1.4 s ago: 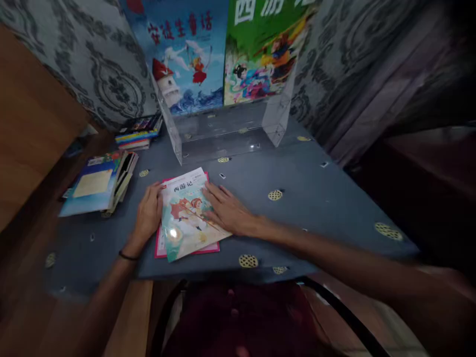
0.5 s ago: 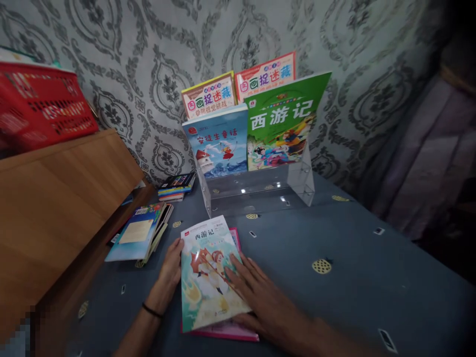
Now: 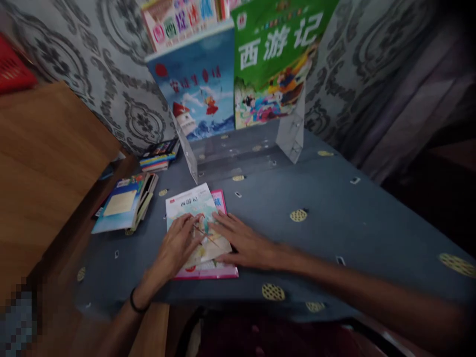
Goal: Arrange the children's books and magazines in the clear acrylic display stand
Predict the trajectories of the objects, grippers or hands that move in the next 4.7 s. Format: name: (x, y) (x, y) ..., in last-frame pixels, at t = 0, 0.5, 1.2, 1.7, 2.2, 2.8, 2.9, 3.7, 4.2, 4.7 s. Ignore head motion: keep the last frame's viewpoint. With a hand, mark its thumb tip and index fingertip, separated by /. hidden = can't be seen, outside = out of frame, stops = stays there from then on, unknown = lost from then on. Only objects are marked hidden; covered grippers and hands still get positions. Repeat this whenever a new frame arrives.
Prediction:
white and teal Journey to the West book: (195, 224) (200, 225) (203, 223) (204, 223) (201, 223) (197, 231) (199, 228) (203, 233) (201, 237) (200, 241)
left hand: (199, 237)/(199, 220) (215, 257)/(213, 241) (208, 251)/(209, 238) (219, 260)/(215, 242) (208, 256)/(210, 244) (198, 184)/(197, 190) (200, 183)/(197, 192) (208, 184)/(200, 197) (205, 196)/(209, 190) (187, 214)/(188, 201)
right hand: (216, 264)/(208, 226) (228, 212)/(219, 209) (230, 217)/(221, 215) (230, 216)/(222, 213) (230, 214)/(223, 211) (219, 226)/(215, 225) (220, 228)/(215, 227) (219, 226)/(211, 201) (215, 219)/(210, 211) (208, 219)/(197, 211)

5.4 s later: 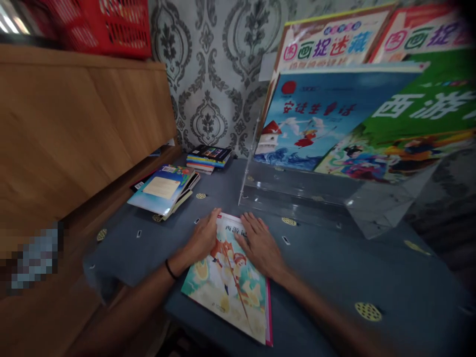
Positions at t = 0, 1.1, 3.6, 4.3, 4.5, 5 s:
white and teal Journey to the West book: (229, 268) (232, 256) (247, 223) (252, 292) (247, 289) (248, 287)
left hand: (213, 227)/(221, 210) (214, 227)/(220, 212) (224, 209)/(224, 203) (228, 288)/(235, 281) (224, 286)/(234, 276) (226, 286)/(234, 275)

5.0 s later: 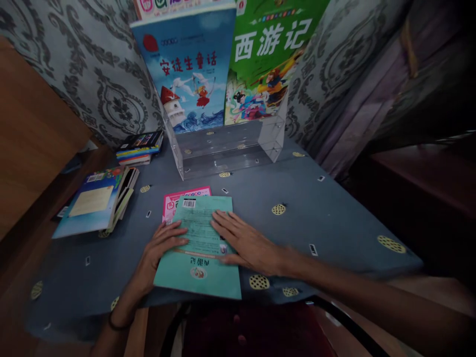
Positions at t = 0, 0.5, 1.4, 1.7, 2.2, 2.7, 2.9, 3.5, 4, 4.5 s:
white and teal Journey to the West book: (201, 243) (200, 230) (196, 158) (182, 80) (181, 22) (184, 46) (185, 54) (185, 72) (188, 81) (190, 79)
left hand: (183, 253)/(188, 241) (176, 236)/(182, 221) (157, 153)/(176, 163) (133, 67)/(160, 99) (117, 2)/(151, 42) (135, 32)/(160, 65) (142, 45)/(161, 73) (154, 78)/(156, 90) (156, 74)/(158, 82) (154, 77)/(155, 83)
right hand: (220, 261)/(208, 221) (233, 240)/(215, 226) (227, 145)/(214, 158) (221, 59)/(216, 98) outside/(216, 43) (222, 23)/(216, 62) (220, 31)/(213, 65) (213, 61)/(218, 66) (222, 64)/(220, 55) (230, 46)/(223, 9)

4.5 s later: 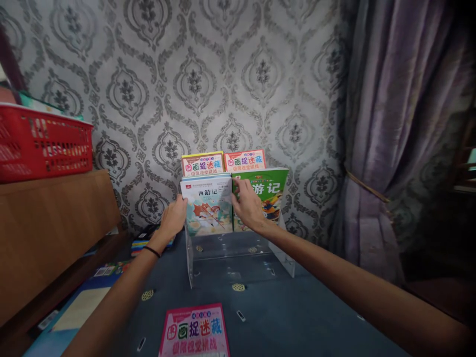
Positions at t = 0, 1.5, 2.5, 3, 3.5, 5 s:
left hand: (185, 201)/(184, 202) (193, 189)/(194, 174) (195, 190)/(196, 180) (197, 191)/(199, 179) (198, 192)/(202, 176) unknown
right hand: (234, 195)/(229, 180) (238, 200)/(226, 194) (237, 202)/(225, 192) (226, 211)/(217, 206) (225, 211)/(216, 204) (226, 205)/(217, 192)

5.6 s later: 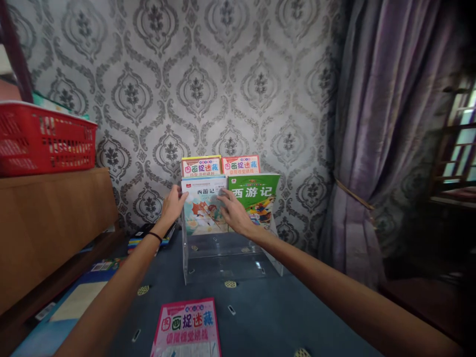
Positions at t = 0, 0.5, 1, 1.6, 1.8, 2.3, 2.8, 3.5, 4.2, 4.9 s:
white and teal Journey to the West book: (205, 206) (207, 206) (209, 207) (213, 206) (213, 206) (212, 206) (212, 205) (214, 204) (218, 205) (239, 202)
green Journey to the West book: (252, 201) (252, 201) (252, 201) (251, 203) (250, 202) (249, 201) (251, 202) (280, 176) (279, 180) (293, 177)
left hand: (186, 194)/(183, 193) (185, 199)/(182, 199) (187, 199)/(182, 196) (189, 198)/(184, 192) (189, 197)/(184, 193) (189, 197)/(182, 194) (190, 197)/(182, 196) (191, 197)/(185, 198) (193, 197)/(190, 190) (211, 190)/(207, 188)
right hand: (223, 208)/(214, 199) (228, 208)/(219, 200) (247, 199)/(240, 194) (262, 189)/(265, 184) (263, 189)/(265, 189) (260, 189)/(265, 190) (265, 186)/(265, 187) (305, 159)/(304, 160) (305, 164)/(304, 169) (319, 165)/(315, 167)

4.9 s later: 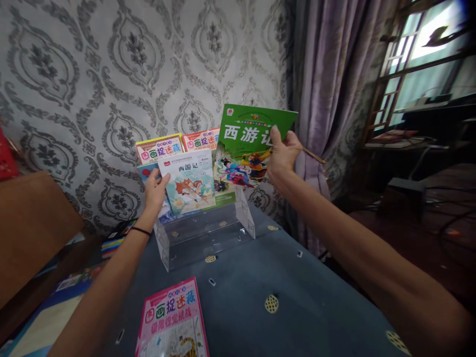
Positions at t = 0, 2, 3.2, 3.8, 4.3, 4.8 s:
white and teal Journey to the West book: (190, 183) (208, 181) (208, 181) (208, 181) (213, 179) (217, 178)
green Journey to the West book: (251, 145) (169, 165) (173, 180) (168, 191) stops
left hand: (171, 174)/(167, 173) (148, 194)/(146, 194) (156, 199)/(151, 198) (149, 198)/(147, 202) (150, 185)/(143, 178) (152, 182)/(142, 170)
right hand: (273, 127)/(271, 130) (187, 149)/(185, 148) (186, 157)/(192, 142) (185, 169)/(177, 163) (200, 167)/(195, 157) (192, 163)/(188, 156)

